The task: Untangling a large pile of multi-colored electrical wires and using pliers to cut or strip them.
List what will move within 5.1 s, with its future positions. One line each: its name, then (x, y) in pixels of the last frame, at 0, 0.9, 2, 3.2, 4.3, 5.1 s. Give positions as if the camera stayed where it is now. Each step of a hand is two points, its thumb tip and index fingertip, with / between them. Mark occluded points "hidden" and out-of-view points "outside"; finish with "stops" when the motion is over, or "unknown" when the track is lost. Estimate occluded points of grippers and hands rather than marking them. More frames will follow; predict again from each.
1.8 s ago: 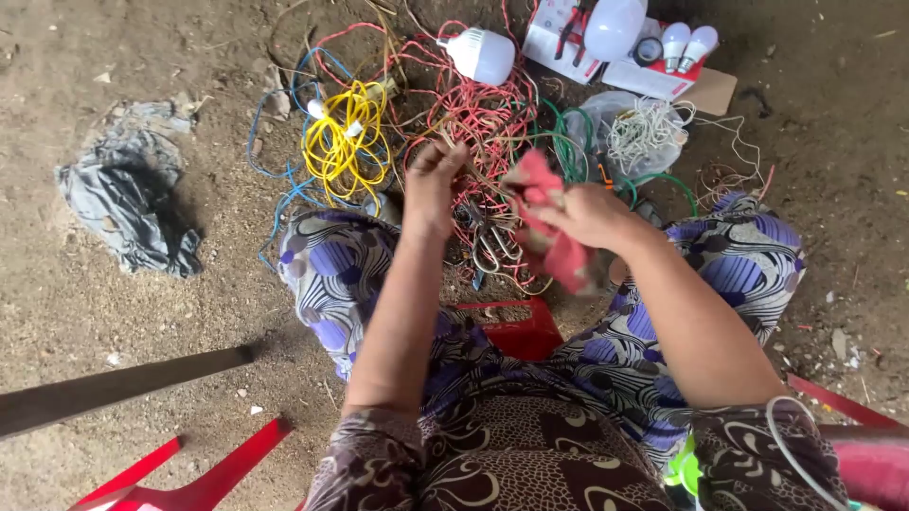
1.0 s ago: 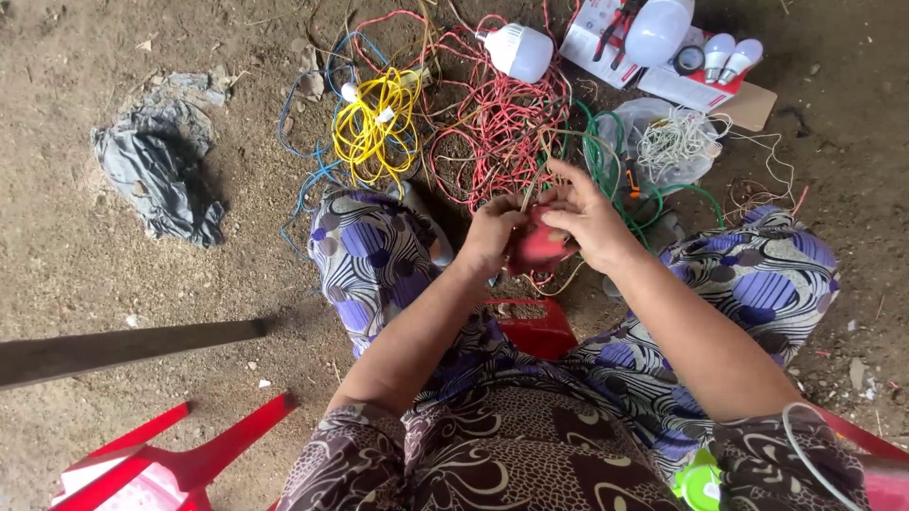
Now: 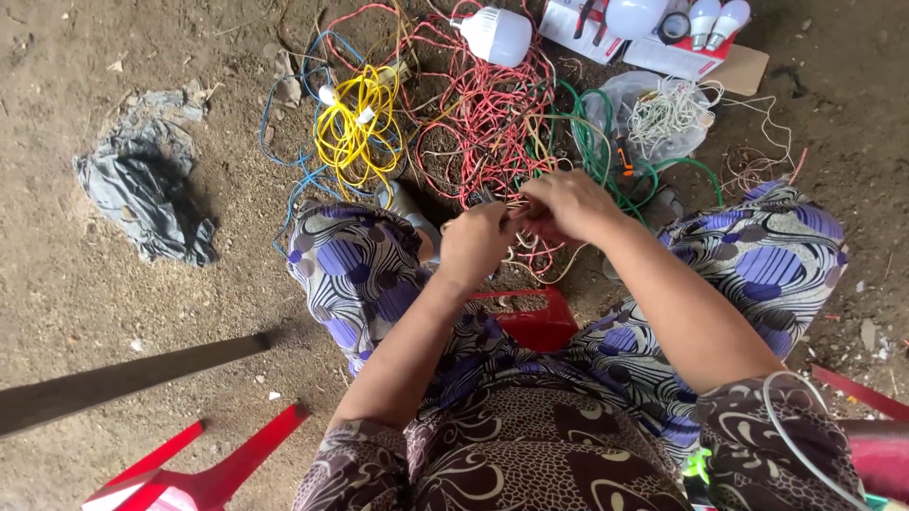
red cloth with teddy bear print: (543, 226) (516, 216) (625, 123) (621, 111) stops
large metal scissors: (481, 197) (481, 197) (481, 197) (454, 184) (523, 52) outside
tan electrical wire: (516, 210) (516, 163) (387, 115) (380, 38) (510, 83) (527, 67)
left hand: (518, 223)/(504, 228) (515, 137)/(491, 99) (337, 75)/(361, 86) (365, 39)/(376, 24) (492, 84)/(504, 68) (520, 71)/(531, 82)
right hand: (523, 226)/(525, 199) (518, 194)/(522, 172) (567, 176)/(574, 162) (484, 223)/(501, 200) (527, 97)/(547, 38) (555, 68)/outside

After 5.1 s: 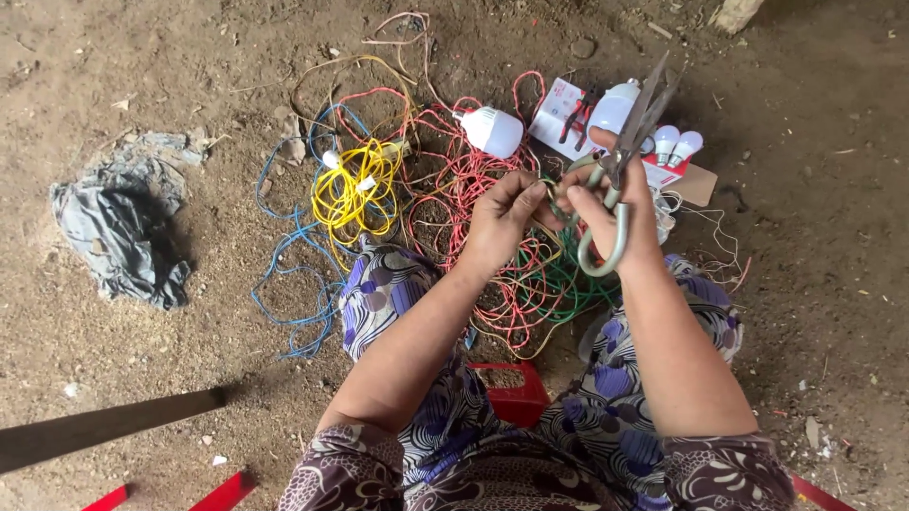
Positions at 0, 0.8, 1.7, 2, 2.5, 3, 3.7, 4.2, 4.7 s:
large metal scissors: (615, 168) (532, 185) (480, 248) (486, 240) (468, 245) (470, 224) (501, 214) (405, 220) (404, 229)
tan electrical wire: (548, 185) (518, 191) (493, 188) (496, 192) (490, 193) (507, 196) (516, 217) (498, 223) (474, 204)
left hand: (542, 187)/(550, 197) (515, 195)/(509, 193) (487, 192)/(487, 191) (491, 197)/(491, 196) (486, 197)/(486, 198) (483, 188)/(506, 182) (511, 216)/(517, 201) (499, 211)/(499, 201) (454, 190)/(453, 178)
right hand: (571, 188)/(596, 136) (542, 198)/(554, 161) (495, 260)/(514, 207) (496, 255)/(521, 204) (505, 232)/(524, 222) (535, 201)/(553, 166) (533, 209)/(547, 172) (517, 220)/(518, 190) (504, 233)/(497, 201)

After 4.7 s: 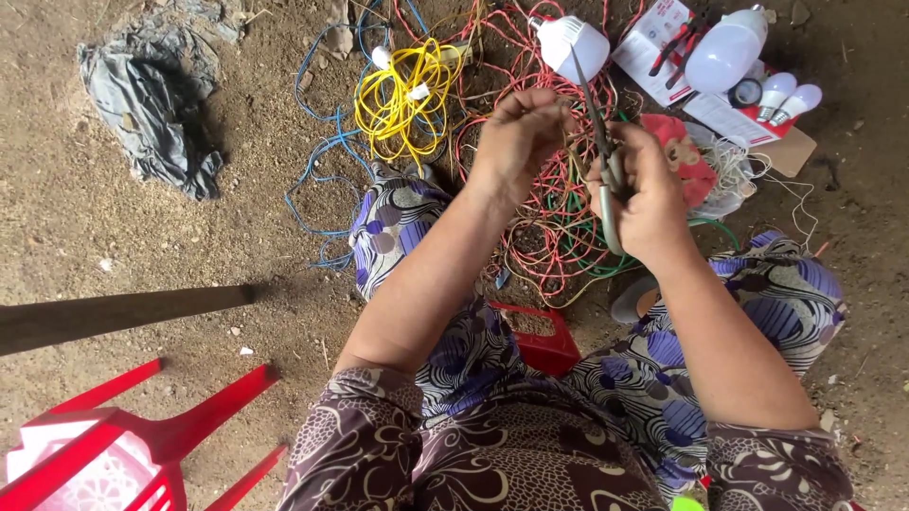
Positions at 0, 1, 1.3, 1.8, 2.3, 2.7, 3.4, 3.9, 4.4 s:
large metal scissors: (608, 163) (676, 147) (601, 179) (612, 171) (634, 182) (640, 180) (636, 178) stops
tan electrical wire: (571, 135) (614, 158) (565, 110) (570, 103) (580, 116) (589, 118) (582, 115) (599, 114) (587, 117)
left hand: (548, 113)/(550, 99) (585, 123)/(597, 121) (544, 99)/(566, 98) (564, 103)/(584, 105) (585, 122)/(600, 109) (593, 130)/(593, 135) (592, 130)/(583, 142) (617, 137)/(604, 112) (595, 132)/(583, 133)
right hand: (600, 176)/(602, 136) (644, 167)/(678, 113) (585, 203)/(591, 159) (575, 213)/(638, 111) (612, 215)/(650, 139) (618, 205)/(658, 130) stops

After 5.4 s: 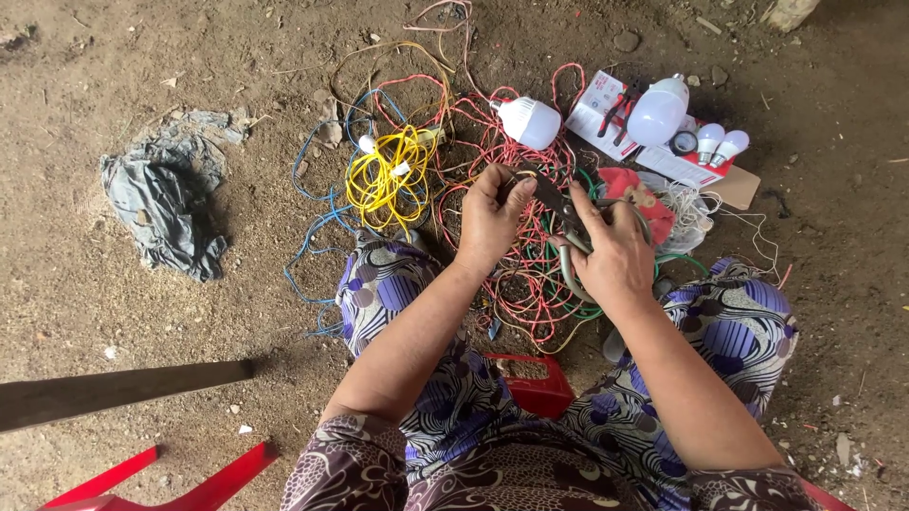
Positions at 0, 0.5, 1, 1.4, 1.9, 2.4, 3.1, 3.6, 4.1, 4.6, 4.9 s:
large metal scissors: (570, 217) (568, 216) (569, 215) (564, 216) (565, 217) (560, 223) (547, 218) (542, 217) (563, 218) (568, 237) (572, 232)
tan electrical wire: (527, 173) (527, 170) (517, 165) (512, 175) (523, 177) (519, 180) (510, 174) (508, 174) stops
left hand: (533, 183)/(523, 190) (531, 177)/(522, 190) (508, 173)/(521, 168) (511, 180)/(515, 183) (527, 185)/(530, 184) (526, 184)/(522, 184) (514, 179)/(515, 175) (512, 175)/(511, 185) (508, 175)/(514, 170) (514, 183)/(514, 184) (495, 180)/(499, 176)
right hand: (557, 243)/(573, 183) (557, 240)/(574, 180) (560, 238)/(582, 182) (561, 243)/(567, 187) (560, 240)/(567, 184) (556, 245)/(564, 189) (545, 246)/(553, 191) (538, 244)/(551, 191) (556, 238)/(575, 191) (567, 257)/(566, 205) (566, 243)/(575, 203)

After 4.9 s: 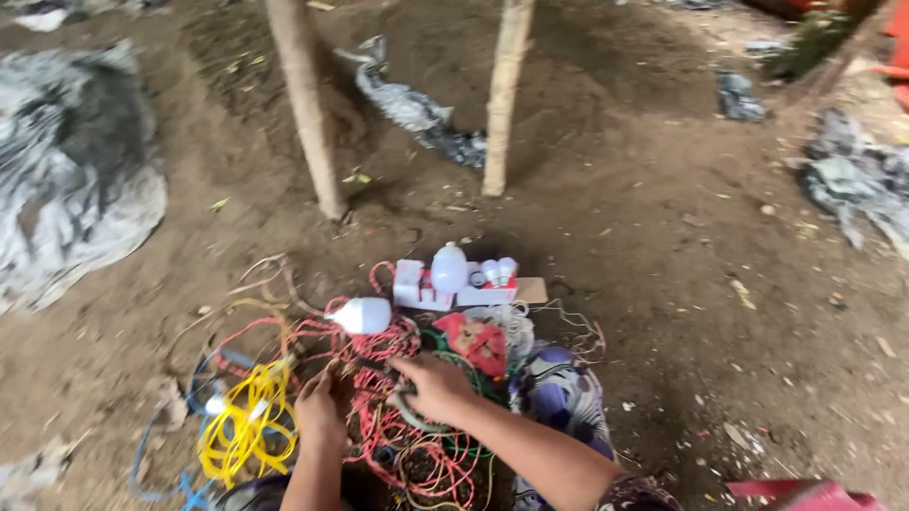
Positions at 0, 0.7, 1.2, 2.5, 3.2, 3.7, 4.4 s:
left hand: (327, 373)/(332, 368) (337, 368)/(341, 367) (333, 369)/(335, 372) (362, 368)/(357, 368) (364, 364)/(359, 380) (362, 366)/(342, 359) (358, 365)/(355, 381)

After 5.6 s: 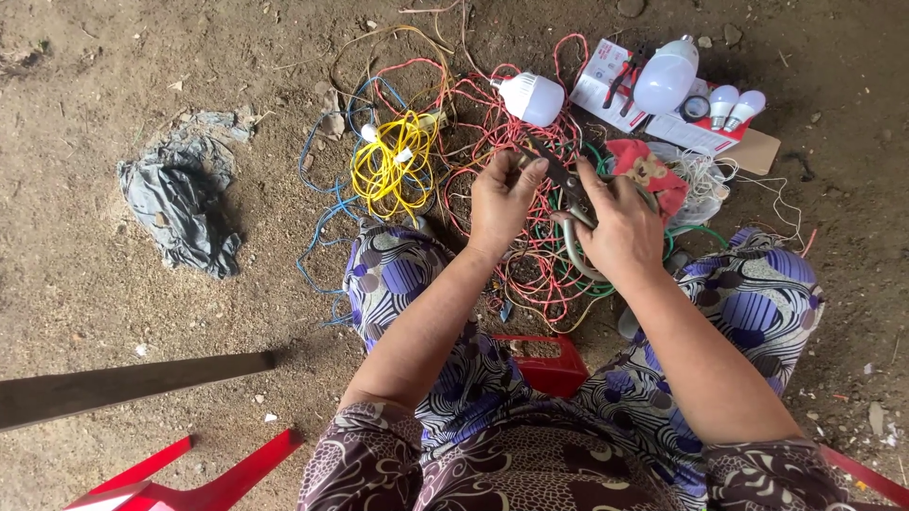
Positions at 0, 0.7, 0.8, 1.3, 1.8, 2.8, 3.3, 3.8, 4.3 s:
left hand: (550, 162)/(540, 171) (540, 162)/(533, 183) (541, 161)/(538, 176) (538, 161)/(538, 184) (547, 170)/(539, 181) (548, 171)/(543, 174) (546, 174)/(541, 175) (545, 176)/(540, 186) (554, 164)/(533, 149)

